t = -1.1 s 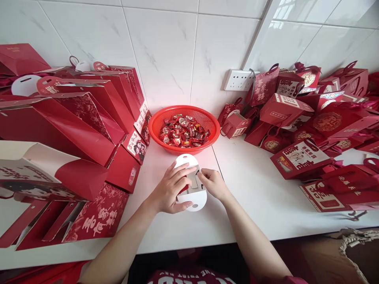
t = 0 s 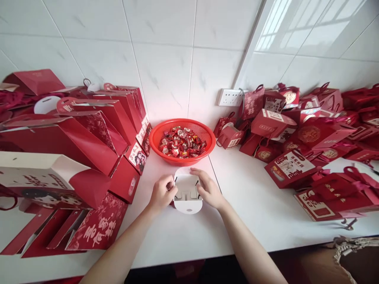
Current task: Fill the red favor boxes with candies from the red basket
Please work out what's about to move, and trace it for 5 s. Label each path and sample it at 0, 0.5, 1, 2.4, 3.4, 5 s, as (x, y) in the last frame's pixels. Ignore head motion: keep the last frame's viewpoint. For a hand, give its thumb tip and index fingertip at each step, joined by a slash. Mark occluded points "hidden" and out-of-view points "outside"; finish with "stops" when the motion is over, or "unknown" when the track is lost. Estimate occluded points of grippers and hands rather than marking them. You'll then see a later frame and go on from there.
red favor box with rounded white-lined flaps: (188, 192) (188, 197) (187, 190) (184, 183) (188, 186) (188, 184)
left hand: (174, 187)/(171, 190) (186, 219)/(188, 178) (186, 203)/(183, 171) (183, 195)/(181, 170) (187, 202)/(184, 171) (188, 200)/(180, 165)
right hand: (200, 187)/(191, 175) (198, 183)/(193, 177) (177, 155)/(169, 150) (182, 140)/(184, 142) (202, 163)/(197, 145) (185, 155)/(182, 150)

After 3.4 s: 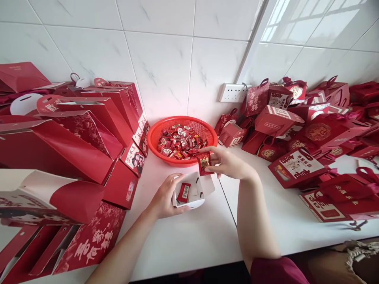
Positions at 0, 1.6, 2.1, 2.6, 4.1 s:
red candy packet with white label: (185, 192) (186, 190) (188, 192) hidden (192, 189)
red and gold candy packet: (205, 163) hidden hidden hidden (186, 199)
left hand: (189, 208)/(185, 175) (190, 207)/(180, 168) (192, 210)/(182, 168) unknown
right hand: (205, 167)/(199, 147) (185, 155)/(182, 150) (189, 153)/(180, 148) (204, 165)/(196, 159) (206, 179)/(195, 181)

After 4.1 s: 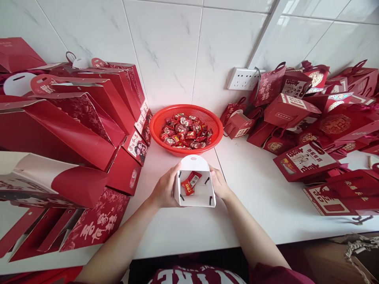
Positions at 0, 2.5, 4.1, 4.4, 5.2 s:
red candy packet with white label: (194, 178) (190, 185) stops
left hand: (191, 205)/(179, 163) (191, 205)/(189, 166) (191, 205)/(192, 168) stops

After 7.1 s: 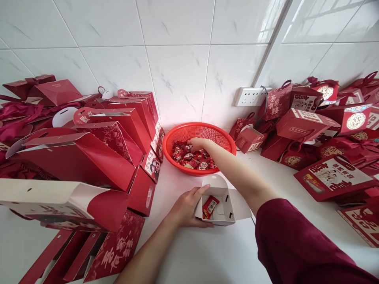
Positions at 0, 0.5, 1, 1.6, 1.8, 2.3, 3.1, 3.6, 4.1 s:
red favor box with rounded white-lined flaps: (216, 205) (216, 203) (213, 196) (221, 204) (222, 201) (221, 207) (217, 203) (220, 205) (216, 207)
red candy packet with white label: (211, 204) (211, 199) (212, 199) (216, 199) (214, 200) (219, 207) (215, 201) hidden hidden
dark red printed candy packet: hidden (196, 143) (219, 166) (217, 213) (215, 212) (222, 218) (215, 210) hidden hidden
left hand: (213, 230)/(210, 185) (211, 224)/(208, 184) (212, 218)/(205, 180) (213, 226)/(208, 185) (215, 225)/(203, 183) (204, 227)/(198, 192) (186, 201)/(190, 187) (215, 223)/(214, 199) (201, 200)/(206, 193)
right hand: (193, 154)/(187, 149) (195, 146)/(196, 146) (221, 173)/(217, 168) (252, 190)/(226, 176) (256, 180)/(225, 180) (227, 194)/(219, 173) (224, 192)/(221, 181) (235, 194)/(219, 184) (234, 208)/(219, 192)

